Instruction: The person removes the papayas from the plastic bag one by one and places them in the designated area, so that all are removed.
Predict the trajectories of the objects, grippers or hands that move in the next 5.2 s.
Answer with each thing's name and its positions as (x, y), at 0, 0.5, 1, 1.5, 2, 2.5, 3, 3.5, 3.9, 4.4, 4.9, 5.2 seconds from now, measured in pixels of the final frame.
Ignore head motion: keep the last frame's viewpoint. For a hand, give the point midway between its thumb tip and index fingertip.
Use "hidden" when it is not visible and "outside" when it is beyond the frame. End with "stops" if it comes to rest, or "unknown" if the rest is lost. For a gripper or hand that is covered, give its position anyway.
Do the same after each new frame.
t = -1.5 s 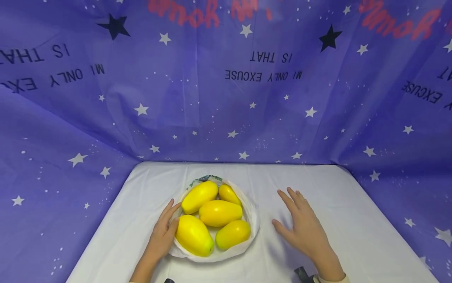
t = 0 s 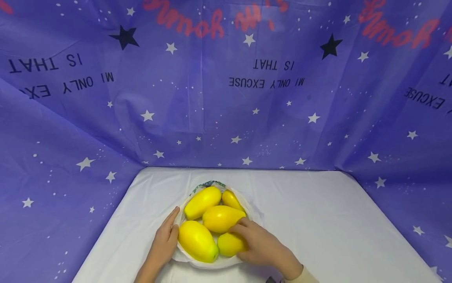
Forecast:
small yellow-green papaya: (234, 243) (233, 242) (241, 213) (251, 200) (256, 197) (261, 195) (268, 195) (274, 199) (274, 202) stops
right hand: (232, 246) (231, 242) (239, 216) (249, 202) (253, 198) (258, 196) (266, 196) (274, 199) (275, 201) (276, 200) (270, 190) (260, 188)

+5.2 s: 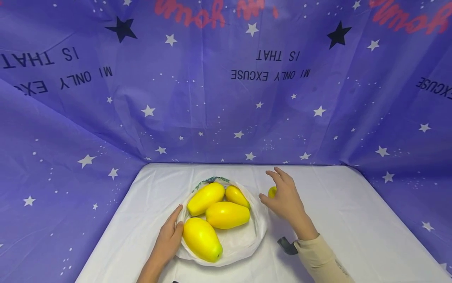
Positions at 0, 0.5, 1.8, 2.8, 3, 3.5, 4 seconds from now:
right hand: (263, 185) (242, 192) (224, 212) (224, 216) (225, 215) (227, 212) (230, 208)

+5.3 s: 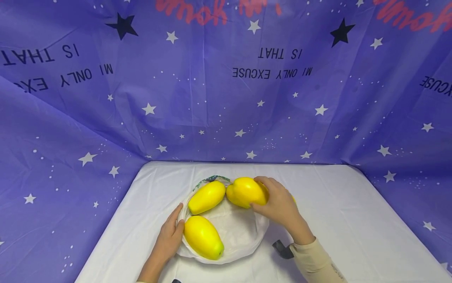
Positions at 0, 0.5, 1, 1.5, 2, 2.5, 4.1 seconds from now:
large yellow papaya: (250, 193) (259, 189) (265, 187) (272, 186) (278, 185) (284, 185) (304, 189)
right hand: (252, 193) (259, 190) (266, 188) (272, 187) (279, 184) (286, 184) (305, 186)

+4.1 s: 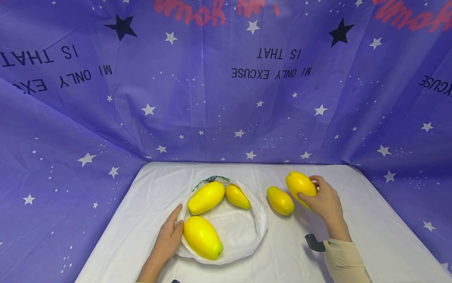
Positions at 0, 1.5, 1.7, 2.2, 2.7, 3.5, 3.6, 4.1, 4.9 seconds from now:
large yellow papaya: (303, 189) (305, 197) (303, 198) (296, 203) stops
right hand: (304, 187) (306, 193) (304, 193) (293, 185) (278, 183) (246, 185) (243, 187) (232, 195) (233, 197)

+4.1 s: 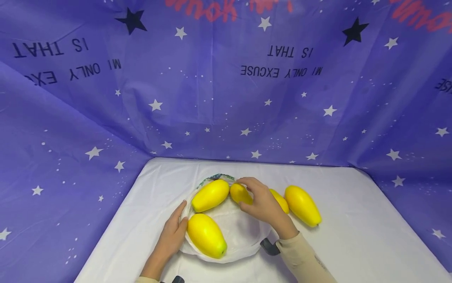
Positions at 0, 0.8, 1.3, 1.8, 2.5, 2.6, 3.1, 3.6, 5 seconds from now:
small golden-yellow papaya: (242, 195) (242, 193) (242, 193) (240, 197) (241, 197) (242, 196) (248, 191) (259, 186) (300, 179)
right hand: (238, 194) (238, 196) (238, 195) (236, 197) (237, 197) (238, 196) (244, 192) (256, 186) (299, 178)

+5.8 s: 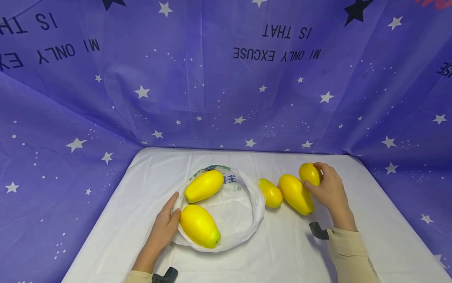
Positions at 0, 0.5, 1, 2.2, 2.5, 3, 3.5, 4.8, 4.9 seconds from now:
small golden-yellow papaya: (311, 176) (316, 184) (318, 187) (316, 189) stops
right hand: (311, 174) (316, 181) (317, 184) (284, 172) (270, 174) (242, 185) (218, 199) (191, 221) (191, 222)

